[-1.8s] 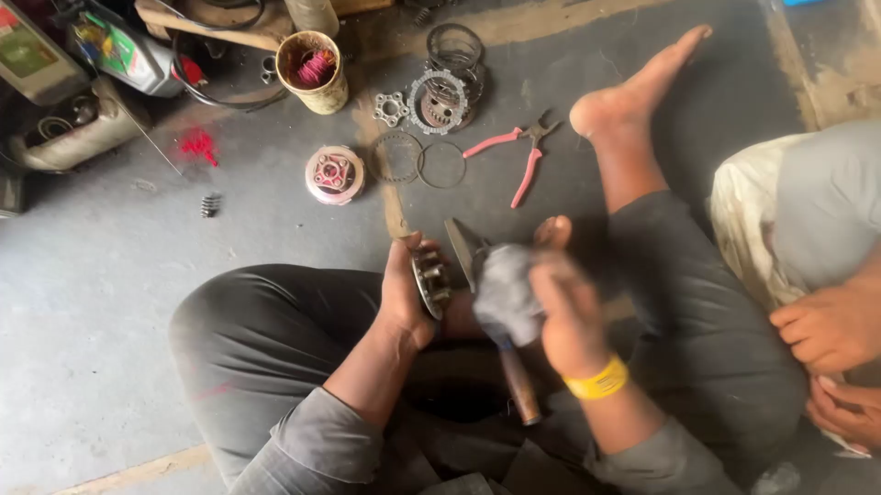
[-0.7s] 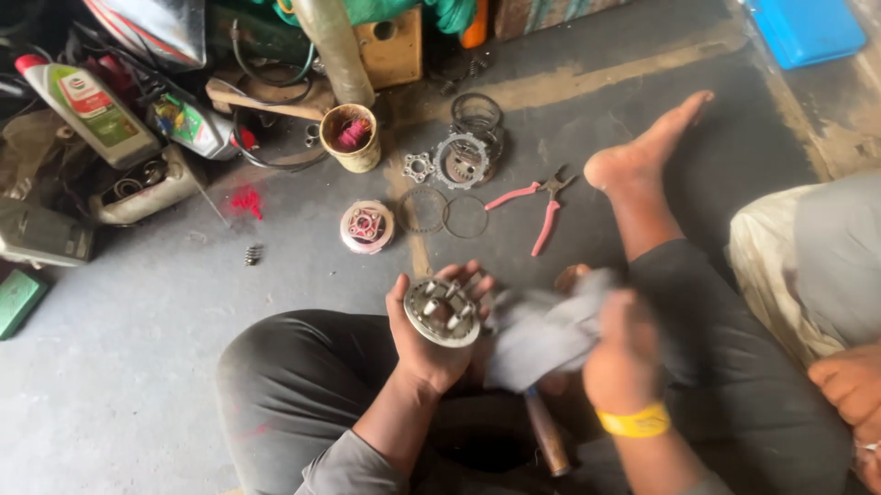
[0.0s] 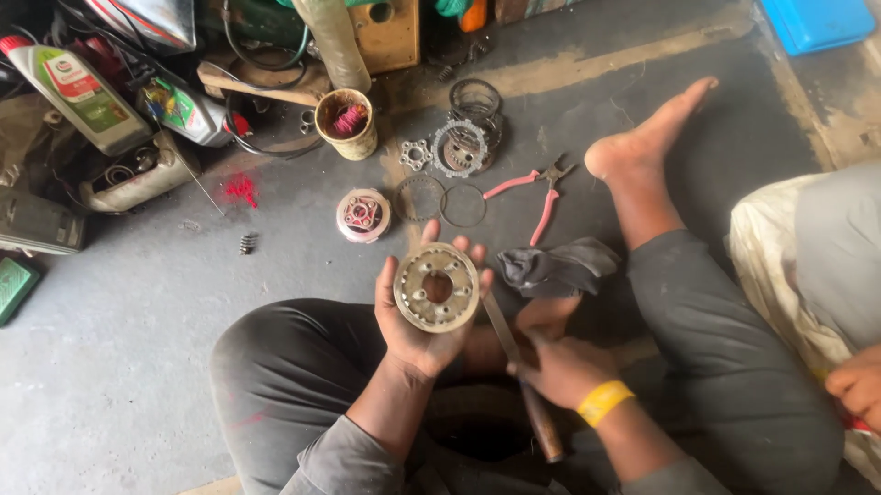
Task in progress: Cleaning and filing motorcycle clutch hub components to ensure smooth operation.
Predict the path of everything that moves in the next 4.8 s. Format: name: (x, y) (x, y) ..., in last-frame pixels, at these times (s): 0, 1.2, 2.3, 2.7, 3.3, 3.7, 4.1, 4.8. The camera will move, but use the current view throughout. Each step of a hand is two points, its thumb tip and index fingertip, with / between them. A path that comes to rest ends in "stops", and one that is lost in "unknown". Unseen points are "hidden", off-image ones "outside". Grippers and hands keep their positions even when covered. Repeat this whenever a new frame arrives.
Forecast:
round metal clutch hub: (436, 287) (458, 316) (479, 333) (472, 331) (473, 336) (478, 340) (474, 337) (460, 332)
flat metal file with wooden handle: (515, 357) (468, 362) (463, 371) (455, 379) (473, 374) (488, 375) (491, 374) (490, 362)
left hand: (387, 257)/(434, 223) (422, 299)/(499, 251) (458, 310)/(523, 281) (449, 312)/(514, 289) (446, 317)/(520, 278) (452, 320)/(521, 284) (447, 317)/(511, 285) (434, 309)/(498, 285)
right hand: (514, 360)/(528, 324) (479, 364)/(495, 349) (468, 374)/(478, 323) (463, 379)/(474, 330) (480, 377)/(500, 340) (492, 378)/(500, 337) (499, 377)/(515, 353) (493, 368)/(508, 352)

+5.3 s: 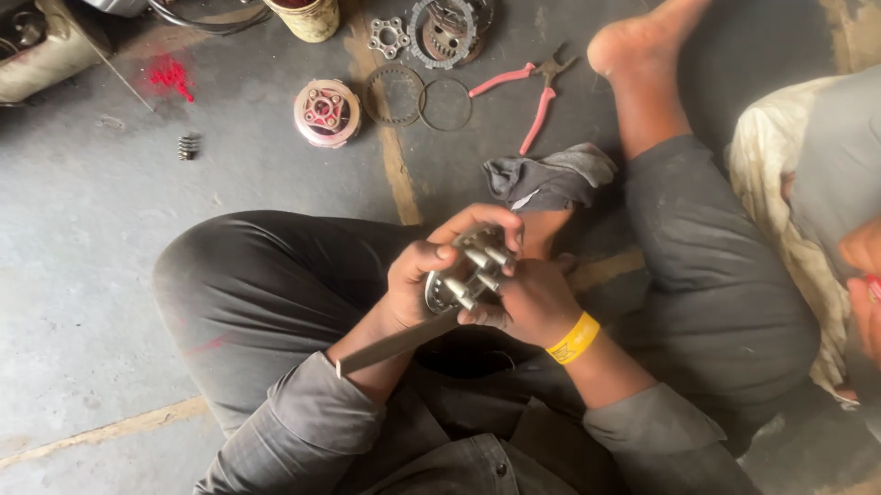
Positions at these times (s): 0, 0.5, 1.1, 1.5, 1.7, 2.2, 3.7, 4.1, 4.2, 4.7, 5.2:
round metal clutch hub: (467, 272) (460, 273) (474, 279) (459, 281) (474, 275) (461, 267) (450, 252) stops
flat metal file with wooden handle: (452, 319) (487, 306) (470, 324) (485, 313) (464, 320) (467, 310) (478, 297) stops
left hand: (444, 247)/(511, 223) (427, 248)/(497, 233) (454, 256)/(517, 235) (428, 255)/(498, 237) (457, 244)/(514, 232) (432, 236)/(489, 221) (415, 223)/(469, 197) (416, 222)/(471, 196) stops
right hand: (466, 318)/(481, 278) (490, 312)/(510, 279) (479, 320)/(487, 272) (490, 315)/(505, 278) (476, 321)/(488, 280) (475, 310)/(482, 285) (485, 296)/(509, 301) stops

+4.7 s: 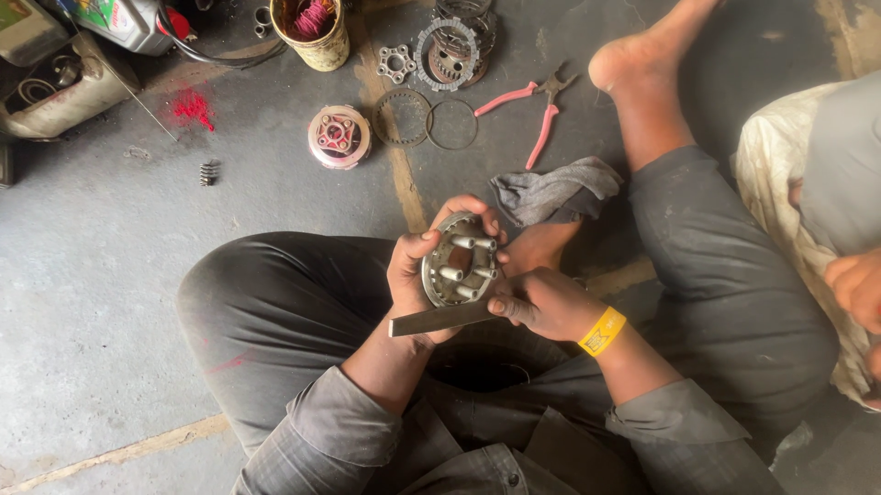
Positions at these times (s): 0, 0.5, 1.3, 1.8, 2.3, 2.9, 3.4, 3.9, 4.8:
round metal clutch hub: (460, 261) (461, 260) (470, 265) (468, 265) (468, 273) hidden hidden hidden (443, 208)
flat metal file with wooden handle: (486, 309) (486, 308) (481, 315) (479, 315) (493, 314) (484, 340) (491, 332) (521, 309) (547, 236)
left hand: (428, 235)/(478, 208) (429, 231)/(477, 207) (441, 233)/(491, 212) (440, 234)/(490, 213) (441, 242)/(493, 220) (249, 206)/(315, 161) (231, 190)/(295, 162) (40, 174)/(233, 122) (393, 181)/(450, 139)
right hand: (494, 308)/(514, 317) (493, 308)/(514, 318) (489, 312)/(499, 311) (487, 313)/(493, 305) (498, 308)/(507, 284) (479, 341)/(494, 320) (488, 336)/(503, 332) (516, 323)/(535, 308) (566, 242)/(556, 257)

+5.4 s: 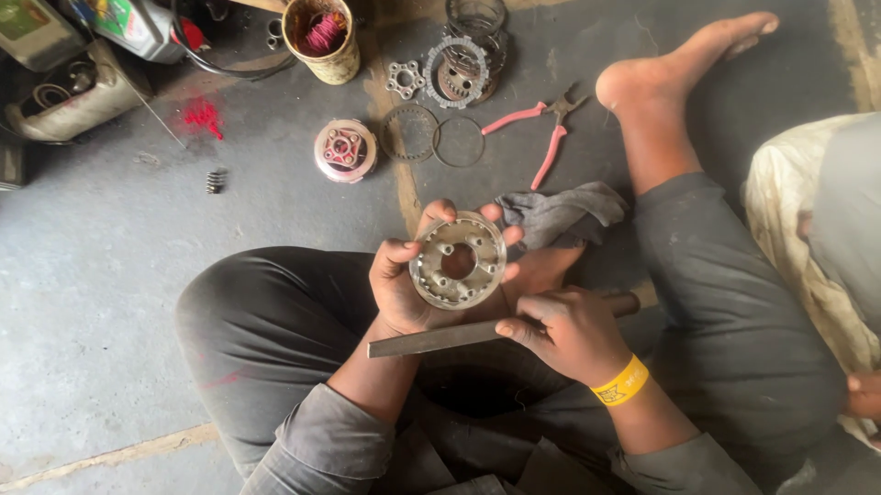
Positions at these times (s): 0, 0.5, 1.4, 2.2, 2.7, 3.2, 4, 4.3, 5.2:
round metal clutch hub: (458, 261) (478, 281) (479, 286) (468, 295) (470, 293) (478, 294) (462, 277) (462, 275) (439, 265)
flat metal file with wooden handle: (498, 329) (496, 326) (492, 327) (485, 331) (492, 325) (476, 335) (503, 316) (505, 317) (493, 318)
left hand: (413, 244)/(446, 217) (437, 252)/(487, 243) (451, 248)/(497, 240) (454, 245)/(484, 261) (458, 245)/(493, 263) (464, 245)/(497, 258) (431, 230)/(469, 236) (418, 231)/(462, 227) (390, 225)/(442, 224)
right hand: (497, 328)/(534, 327) (500, 322)/(507, 306) (498, 325)/(505, 311) (490, 328)/(498, 310) (497, 322)/(516, 317) (486, 325)/(505, 337) (511, 313)/(529, 330) (507, 314)/(525, 328) (495, 313)/(526, 343)

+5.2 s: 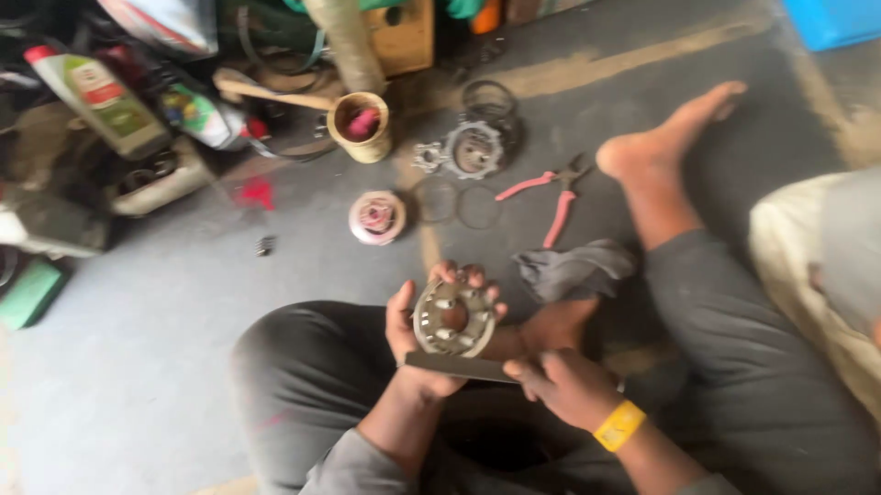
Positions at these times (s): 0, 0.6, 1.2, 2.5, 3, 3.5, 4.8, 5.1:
round metal clutch hub: (454, 318) (450, 312) (454, 328) (464, 329) (426, 307) (458, 325) (464, 330) (453, 335)
flat metal file with wooden handle: (507, 373) (478, 365) (477, 375) (482, 375) (502, 372) (481, 377) stops
left hand: (412, 282)/(456, 281) (410, 273)/(459, 277) (391, 276)/(450, 288) (398, 279)/(468, 291) (356, 273)/(426, 274) (391, 278)/(463, 286) (404, 316)/(481, 296) (399, 352)/(467, 295)
right hand: (507, 366)/(539, 398) (482, 359)/(511, 390) (478, 366)/(504, 398) (485, 367)/(512, 401) (501, 365)/(534, 404) (484, 369)/(515, 407) (483, 368)/(510, 394) (479, 367)/(505, 393)

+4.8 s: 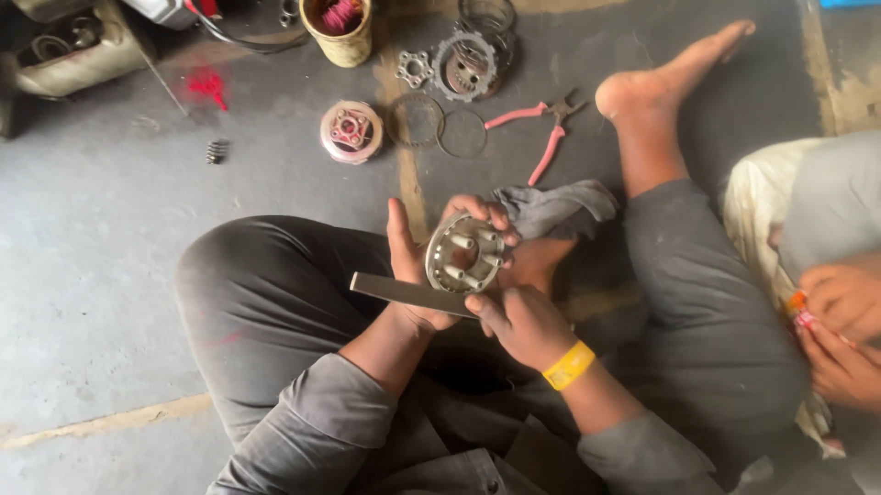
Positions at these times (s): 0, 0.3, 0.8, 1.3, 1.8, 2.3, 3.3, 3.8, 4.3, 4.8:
round metal clutch hub: (464, 256) (455, 259) (453, 259) (457, 257) (469, 263) (475, 240) (481, 265) (479, 266) (462, 239) (477, 251)
flat metal file with wooden handle: (465, 305) (462, 304) (469, 314) (478, 313) (481, 319) (484, 295) (486, 315) (464, 318) (501, 300) (483, 302)
left hand: (400, 236)/(484, 222) (397, 273)/(470, 218) (377, 194)/(469, 214) (378, 190)/(497, 175) (421, 185)/(505, 220) (441, 198)/(482, 170) (453, 215)/(488, 224) (465, 216)/(499, 229) (422, 187)/(475, 202) (458, 210)/(491, 213)
right hand: (471, 300)/(492, 328) (466, 299)/(488, 326) (472, 307)/(488, 323) (477, 321)/(511, 313) (477, 327)/(501, 306) (483, 299)/(492, 294) (486, 320)/(505, 310) (469, 320)/(480, 300) (498, 303)/(521, 305) (482, 301)/(495, 297)

